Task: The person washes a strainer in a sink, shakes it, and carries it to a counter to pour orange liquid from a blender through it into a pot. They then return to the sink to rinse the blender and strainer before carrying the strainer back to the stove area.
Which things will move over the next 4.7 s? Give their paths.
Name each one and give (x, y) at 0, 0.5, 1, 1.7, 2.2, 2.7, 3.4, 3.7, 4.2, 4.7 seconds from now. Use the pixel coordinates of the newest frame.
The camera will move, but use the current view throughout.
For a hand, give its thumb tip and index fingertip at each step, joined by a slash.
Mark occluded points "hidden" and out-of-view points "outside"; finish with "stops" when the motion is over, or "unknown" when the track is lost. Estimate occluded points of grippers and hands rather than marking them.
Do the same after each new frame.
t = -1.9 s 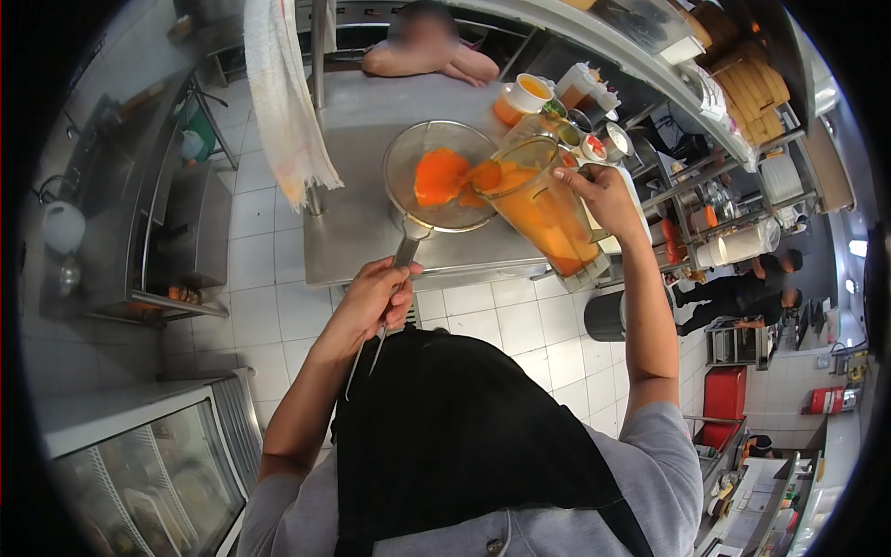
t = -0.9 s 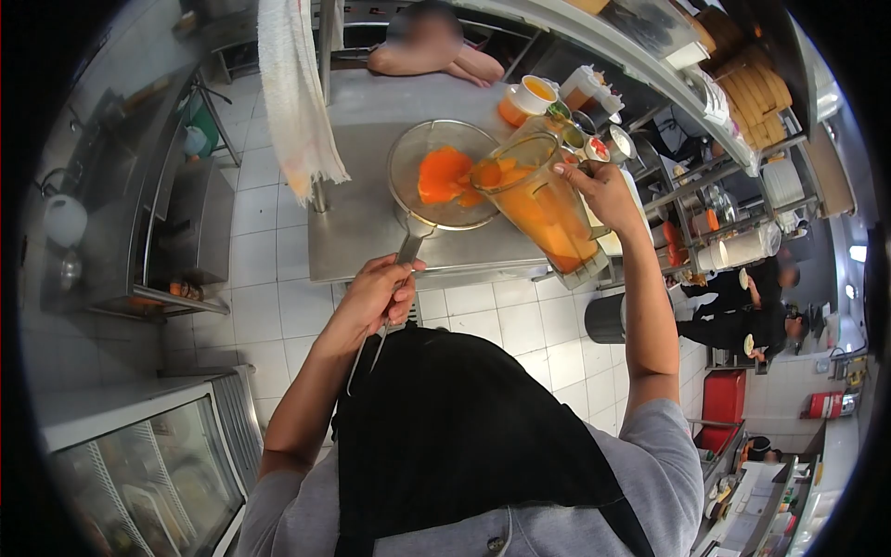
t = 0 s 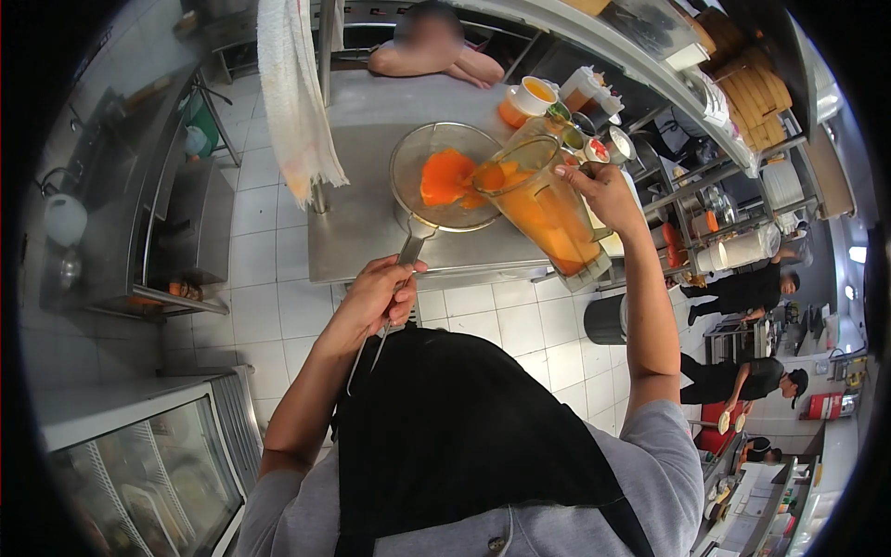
right hand: (561, 170)/(569, 177) (559, 168)/(571, 180) (558, 164)/(574, 180) (564, 162)/(586, 185) (560, 156)/(572, 173) (552, 152)/(573, 173) (547, 153)/(568, 169) (544, 151)/(567, 168) stops

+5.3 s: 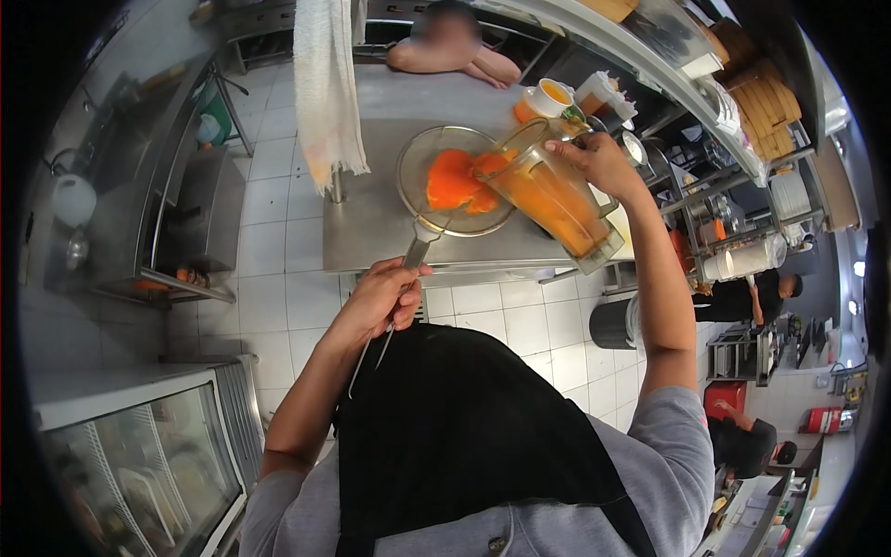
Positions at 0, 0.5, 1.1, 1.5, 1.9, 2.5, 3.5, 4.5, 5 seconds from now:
right hand: (550, 144)/(572, 162) (548, 146)/(574, 161) (549, 143)/(573, 158) (550, 141)/(574, 158) (548, 142)/(572, 159) (547, 139)/(574, 156) (540, 136)/(566, 149) (545, 130)/(563, 135) (549, 127)/(563, 130)

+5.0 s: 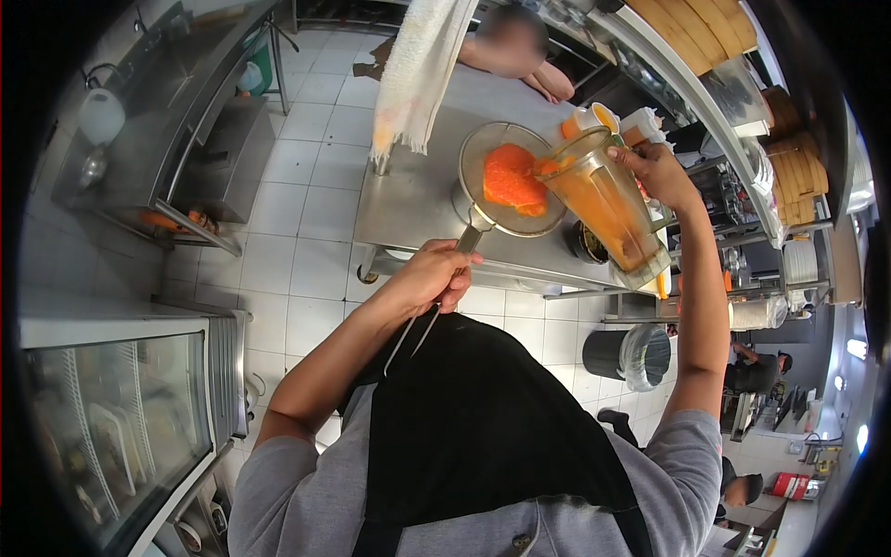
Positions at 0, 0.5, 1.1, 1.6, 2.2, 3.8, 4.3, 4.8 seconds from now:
clear blender jar: (606, 203) (606, 201) (608, 202) (609, 201) (610, 195) (605, 174) (606, 170) (605, 159)
right hand: (614, 151)/(622, 157) (610, 148)/(624, 158) (609, 145)/(627, 159) (602, 143)/(624, 159) (594, 137)/(621, 153) (570, 128)/(607, 120) (576, 119)/(611, 113) (573, 111)/(606, 108)

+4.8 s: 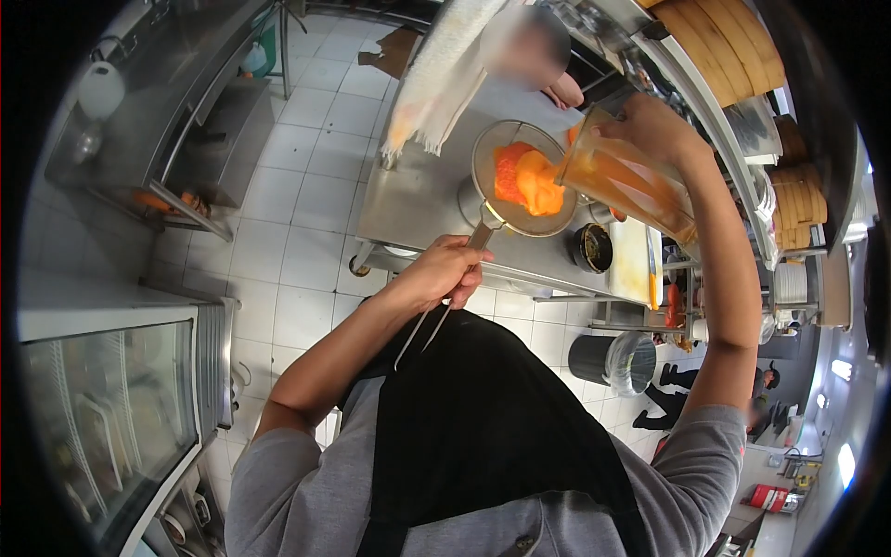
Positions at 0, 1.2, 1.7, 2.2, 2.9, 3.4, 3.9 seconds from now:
clear blender jar: (626, 178) (626, 202) (644, 233) (662, 291) (664, 367) (611, 423) (580, 418)
round black blender lid: (590, 248) (590, 248) (590, 248) (590, 248) (590, 248) (585, 239) (496, 364)
left hand: (485, 255)/(485, 264) (482, 247)/(491, 252) (487, 256)/(495, 258) (478, 254)/(487, 262) (486, 315)/(480, 322) (573, 245)/(565, 243) (476, 365)/(481, 355)
right hand: (603, 129)/(632, 128) (657, 158)/(658, 179) (696, 240)/(680, 248) (700, 309)/(686, 312) (684, 399)/(672, 400) (621, 452)/(618, 446) (606, 447)/(597, 452)

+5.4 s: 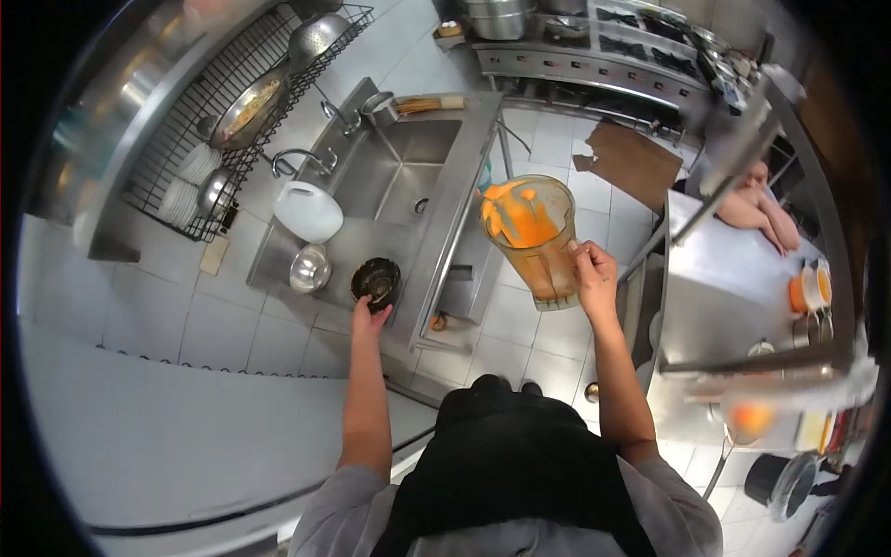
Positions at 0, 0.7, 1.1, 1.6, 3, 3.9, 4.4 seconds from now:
clear blender jar: (535, 240) (413, 94) (398, 98) (387, 125) (380, 164) (385, 175) (395, 182)
round black blender lid: (376, 283) (363, 265) stops
left hand: (367, 294)/(372, 294) (357, 150)/(345, 147) (363, 117)/(352, 121) (358, 166)/(367, 162) (354, 162)/(355, 172) (357, 156)/(348, 155) (369, 166)/(367, 173)
right hand: (573, 243)/(579, 269) (447, 75)/(457, 89) (424, 87)/(434, 91) (403, 114)/(412, 118) (394, 150)/(397, 155) (385, 168)/(381, 176) (402, 184)/(398, 193)

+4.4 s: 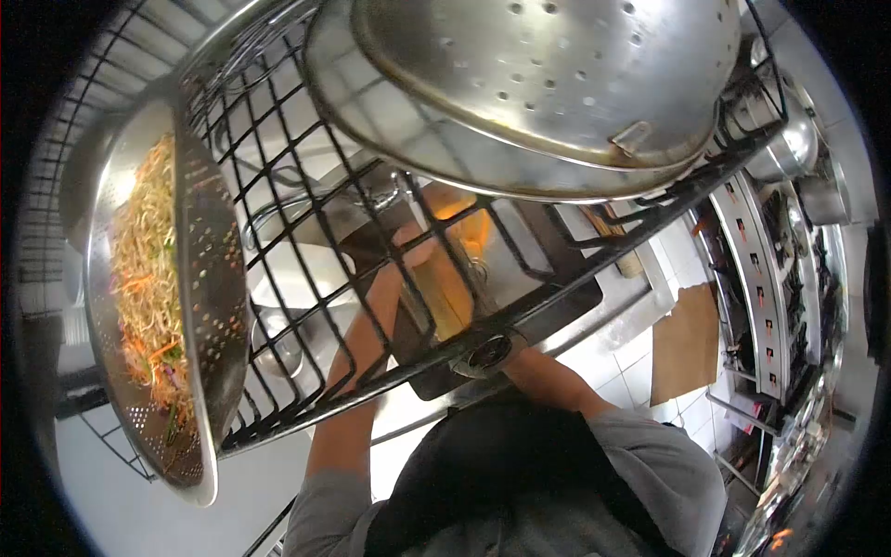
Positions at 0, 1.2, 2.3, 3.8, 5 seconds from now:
clear blender jar: (452, 290) (465, 245) (491, 259) (538, 268) (538, 277)
round black blender lid: (337, 422) (337, 422) (337, 422) (418, 270) (437, 236)
left hand: (438, 229)/(430, 228) (431, 206)/(435, 193) (420, 206)/(420, 205) (404, 268)/(396, 243) (421, 221)/(419, 196)
right hand: (459, 298)/(445, 302) (457, 291)/(470, 282) (466, 244)/(486, 233) (561, 250)/(573, 264) (563, 321)/(563, 326)

